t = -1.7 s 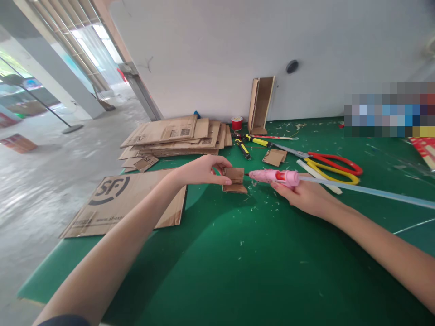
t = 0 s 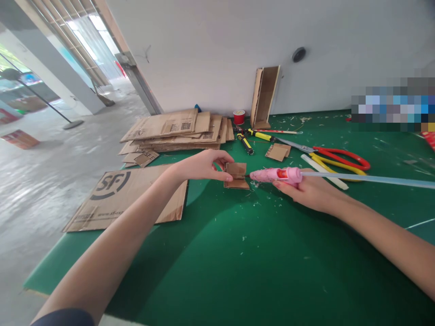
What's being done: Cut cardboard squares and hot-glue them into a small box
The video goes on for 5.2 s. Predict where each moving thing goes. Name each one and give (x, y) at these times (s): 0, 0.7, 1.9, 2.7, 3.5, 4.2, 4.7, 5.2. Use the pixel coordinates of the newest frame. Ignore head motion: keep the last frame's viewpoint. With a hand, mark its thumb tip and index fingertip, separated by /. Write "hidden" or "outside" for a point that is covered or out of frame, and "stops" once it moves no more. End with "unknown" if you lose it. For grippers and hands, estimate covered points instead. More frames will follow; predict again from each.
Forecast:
left hand: (233, 180)/(234, 165) (233, 180)/(234, 166) (232, 182)/(234, 166) (232, 182)/(234, 167) (228, 185)/(235, 162) stops
right hand: (275, 185)/(258, 175) (275, 184)/(256, 173) (277, 180)/(287, 188) (275, 183)/(268, 184) (280, 183)/(290, 189) (279, 183)/(290, 189) (278, 183)/(286, 190) (278, 183)/(281, 191)

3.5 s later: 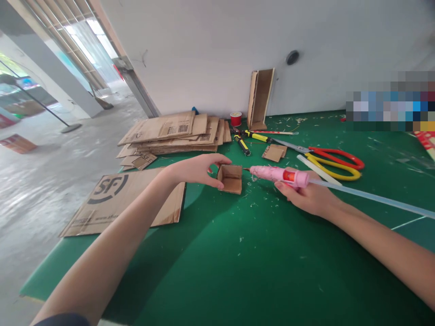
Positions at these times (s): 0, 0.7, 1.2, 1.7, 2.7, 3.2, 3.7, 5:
pink hot glue gun: (282, 176) (282, 175) (280, 176) (280, 177) (277, 178) (274, 178) hidden (274, 187)
right hand: (275, 183)/(286, 190) (275, 183)/(286, 190) (274, 184)/(282, 191) (273, 184)/(277, 191) (272, 187)/(254, 175) (270, 186)/(254, 179) unknown

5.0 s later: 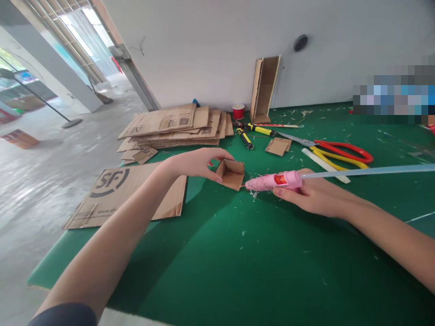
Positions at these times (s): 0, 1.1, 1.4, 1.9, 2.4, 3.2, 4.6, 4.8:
pink hot glue gun: (277, 181) (274, 182) (275, 177) (276, 173) (275, 180) (278, 177) (247, 136) (241, 133)
small partly built cardboard box: (231, 174) (231, 174) (231, 175) (231, 175) (231, 175) (231, 175) (217, 159) (228, 164)
left hand: (223, 181)/(235, 161) (224, 182)/(235, 162) (223, 181)/(234, 162) (223, 181)/(234, 162) (224, 182)/(235, 162) (223, 182)/(235, 161) (213, 170)/(214, 148) (226, 177)/(227, 154)
right hand: (275, 192)/(272, 198) (272, 189)/(278, 199) (272, 183)/(264, 190) (272, 180)/(255, 175) (272, 187)/(258, 187) (272, 185)/(260, 187) (246, 138)/(245, 142) (240, 133)/(245, 140)

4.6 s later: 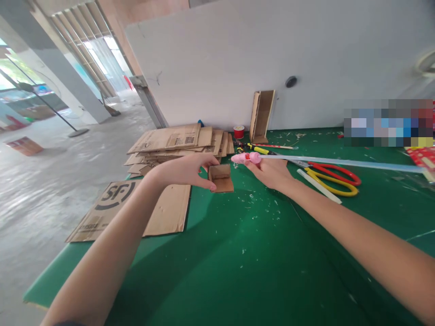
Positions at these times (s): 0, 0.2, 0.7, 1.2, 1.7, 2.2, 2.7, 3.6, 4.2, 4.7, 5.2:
small partly built cardboard box: (221, 178) (230, 183) (237, 185) (235, 184) (232, 187) (234, 189) (234, 190) stops
cardboard square with black print: (275, 167) (275, 167) (272, 165) (284, 172) (266, 185) (258, 185) (252, 187) (253, 192) (252, 192) stops
left hand: (217, 188)/(218, 167) (228, 195)/(229, 173) (235, 196)/(237, 175) (232, 201)/(232, 176) (229, 202)/(230, 178) (231, 203)/(233, 181) (230, 205)/(233, 183) stops
right hand: (246, 160)/(246, 161) (242, 154)/(245, 160) (272, 168)/(276, 163) (285, 175)/(283, 173) (261, 183)/(262, 178) (256, 188)/(251, 173) (253, 199)/(248, 173) (251, 202)/(251, 183) (251, 202)/(250, 185) (250, 202)/(251, 188) (246, 201)/(245, 181)

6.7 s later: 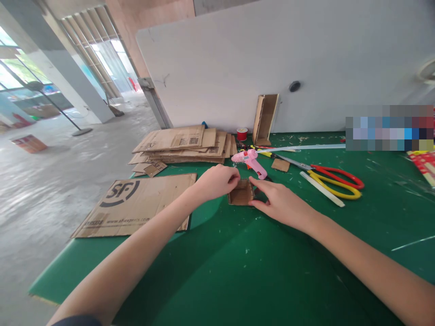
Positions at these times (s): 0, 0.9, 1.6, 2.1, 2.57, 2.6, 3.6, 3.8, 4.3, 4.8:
left hand: (235, 179)/(235, 186) (235, 179)/(238, 187) (235, 179)/(236, 185) (235, 180)/(237, 186) (235, 180)/(238, 186) (235, 180)/(238, 186) (234, 181)/(250, 183) (233, 181)/(249, 185) (231, 181)/(239, 181) (235, 178)/(243, 183)
right hand: (252, 200)/(247, 179) (251, 201)/(246, 180) (246, 197)/(261, 206) (251, 194)/(258, 204) (251, 194)/(258, 205) (251, 194)/(257, 205) (251, 194)/(257, 206) (250, 194)/(256, 205) (258, 207)/(265, 209) (276, 193)/(273, 198)

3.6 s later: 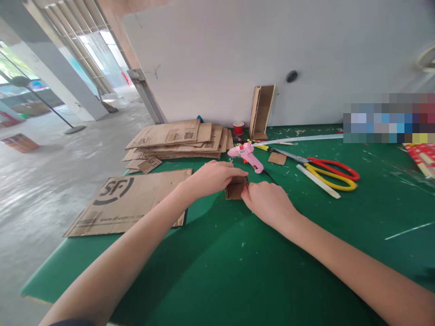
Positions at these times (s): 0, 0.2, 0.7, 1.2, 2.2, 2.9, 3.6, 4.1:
small partly built cardboard box: (236, 188) (235, 188) (234, 187) (230, 186) (236, 189) (234, 188) (236, 184) (243, 179)
left hand: (229, 175)/(245, 177) (228, 175)/(245, 179) (226, 175)/(234, 175) (230, 172)/(238, 177) (237, 201)/(252, 180) (238, 185)/(236, 177) (230, 187)/(232, 191) (239, 181)/(234, 187)
right hand: (247, 188)/(253, 200) (246, 188)/(252, 199) (253, 201)/(261, 203) (272, 186)/(268, 191) (273, 188)/(268, 195) (285, 193)/(289, 199) (257, 188)/(240, 178) (258, 183)/(246, 177)

